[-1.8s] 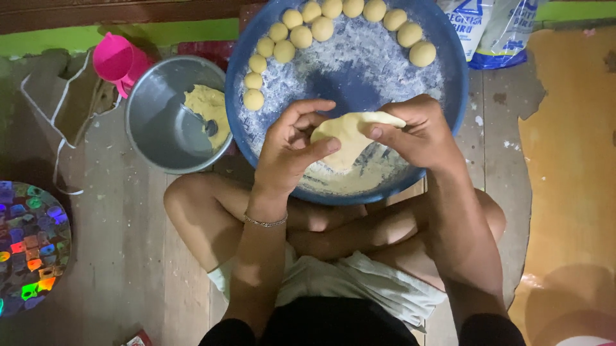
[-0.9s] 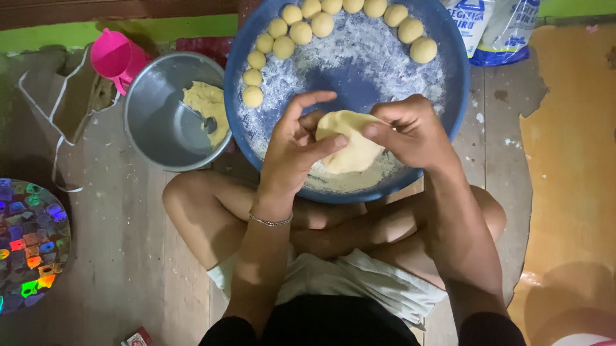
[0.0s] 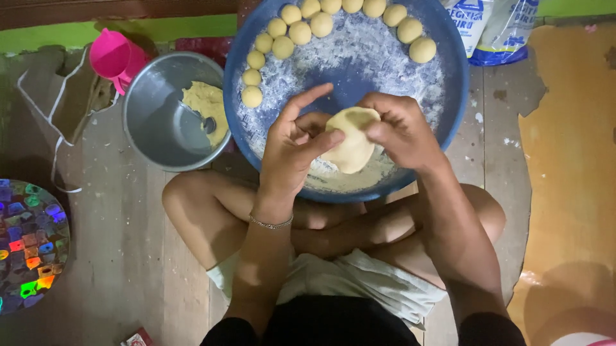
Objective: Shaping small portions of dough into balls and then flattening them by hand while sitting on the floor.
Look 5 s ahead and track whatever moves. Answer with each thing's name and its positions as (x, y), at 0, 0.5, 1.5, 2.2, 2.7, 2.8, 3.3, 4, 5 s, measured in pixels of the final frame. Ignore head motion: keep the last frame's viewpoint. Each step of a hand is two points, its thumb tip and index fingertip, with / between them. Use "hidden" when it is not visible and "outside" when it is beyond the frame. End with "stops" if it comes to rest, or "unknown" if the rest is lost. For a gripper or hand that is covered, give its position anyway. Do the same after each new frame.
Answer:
left hand: (343, 139)/(324, 88) (331, 128)/(313, 87) (346, 139)/(327, 89) (339, 133)/(319, 88) (343, 138)/(323, 88) (342, 132)/(315, 75) (344, 136)/(331, 90) (343, 142)/(324, 87) (336, 136)/(316, 86)
right hand: (366, 124)/(359, 130) (348, 141)/(365, 144) (358, 129)/(360, 135) (363, 120)/(364, 125) (349, 136)/(357, 137) (354, 129)/(361, 137) (362, 123)/(373, 140) (357, 122)/(361, 134) (359, 139)/(358, 141)

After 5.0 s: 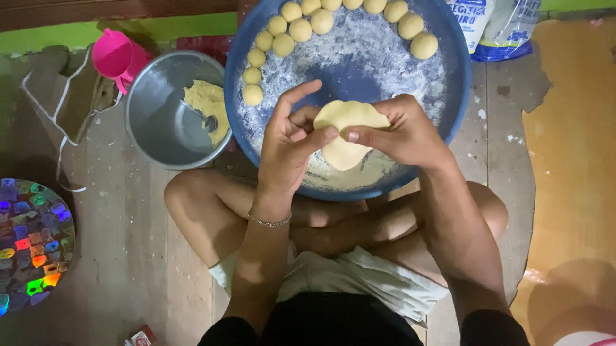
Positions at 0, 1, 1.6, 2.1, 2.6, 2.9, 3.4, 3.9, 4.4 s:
pale yellow dough piece: (346, 132) (349, 116) (349, 120) (351, 120) (358, 100) (309, 126) (304, 120) (315, 125) (313, 128)
left hand: (336, 135)/(315, 85) (340, 138)/(309, 83) (333, 128)/(315, 86) (337, 130)/(317, 86) (310, 109)/(303, 87) (263, 98)/(333, 90) (240, 103)/(311, 72) (252, 112)/(338, 87) (249, 113)/(325, 101)
right hand: (359, 138)/(359, 140) (373, 105)/(360, 119) (364, 128)/(354, 120) (368, 116)/(365, 132) (378, 85)/(365, 93) (304, 154)/(301, 144) (294, 170)/(301, 161) (320, 138)/(320, 129) (328, 135)/(322, 130)

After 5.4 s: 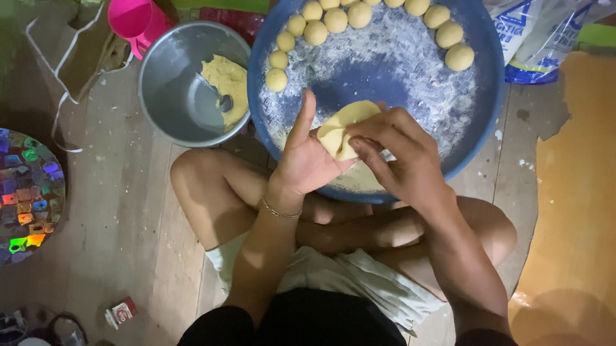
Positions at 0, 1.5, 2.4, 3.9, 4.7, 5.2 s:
left hand: (305, 94)/(369, 108) (338, 111)/(377, 94) (326, 100)/(345, 85) (345, 122)/(348, 98) (344, 123)/(355, 95) (358, 128)/(359, 102)
right hand: (352, 145)/(351, 130) (350, 149)/(355, 135) (339, 140)/(347, 135) (359, 135)/(355, 119) (359, 140)/(355, 134) (350, 150)/(363, 139)

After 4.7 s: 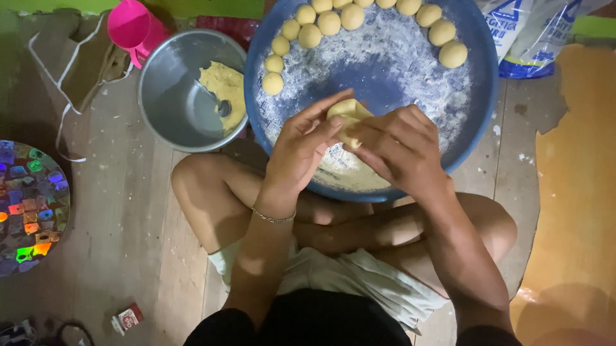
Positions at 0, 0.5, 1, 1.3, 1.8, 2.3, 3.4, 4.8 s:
left hand: (338, 121)/(349, 93) (353, 126)/(353, 101) (343, 133)/(361, 99) (351, 136)/(357, 104) (336, 117)/(343, 97) (341, 122)/(348, 100) (340, 131)/(349, 106) (348, 124)/(354, 101)
right hand: (354, 138)/(350, 132) (346, 149)/(358, 137) (352, 145)/(350, 141) (358, 137)/(358, 132) (356, 150)/(345, 134) (357, 137)/(356, 127) (351, 139)/(349, 134) (360, 145)/(357, 129)

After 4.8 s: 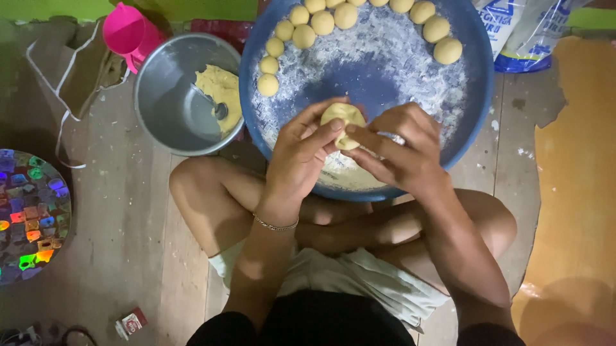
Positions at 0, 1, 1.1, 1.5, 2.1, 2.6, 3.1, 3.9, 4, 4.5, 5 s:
pale yellow dough piece: (343, 125) (338, 118) (337, 119) (343, 119) (355, 127) (345, 120) (353, 129) (352, 129) (354, 128) (336, 126) (350, 128)
left hand: (340, 123)/(347, 99) (337, 124)/(345, 91) (336, 125)/(346, 92) (342, 120)/(351, 91) (357, 147)/(362, 105) (343, 121)/(340, 93) (356, 148)/(364, 108) (347, 130)/(366, 102) (356, 143)/(368, 103) (335, 117)/(340, 101) (340, 123)/(357, 98)
right hand: (354, 143)/(350, 128) (352, 139)/(345, 115) (351, 139)/(343, 120) (357, 143)/(350, 132) (356, 134)/(385, 117) (356, 137)/(353, 126) (361, 132)/(385, 128) (355, 142)/(367, 139) (355, 137)/(383, 134) (350, 142)/(347, 128) (352, 135)/(377, 128)

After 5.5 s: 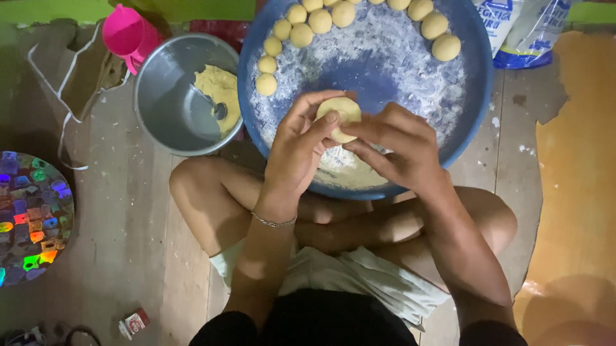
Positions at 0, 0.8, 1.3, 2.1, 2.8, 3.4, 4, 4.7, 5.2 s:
pale yellow dough piece: (339, 119) (345, 128) (355, 133) (346, 126) (332, 118) (348, 132) (352, 125) (344, 123) (355, 123)
left hand: (335, 115)/(341, 91) (340, 120)/(345, 87) (353, 133)/(366, 107) (350, 118)/(352, 98) (332, 113)/(321, 94) (364, 146)/(369, 110) (353, 120)/(371, 103) (343, 117)/(338, 99) (356, 133)/(370, 102)
right hand: (349, 138)/(342, 122) (351, 150)/(371, 126) (355, 146)/(378, 135) (359, 136)/(358, 129) (354, 136)/(348, 116) (354, 136)/(369, 131) (356, 139)/(357, 134) (361, 132)/(355, 121) (359, 123)/(386, 126)

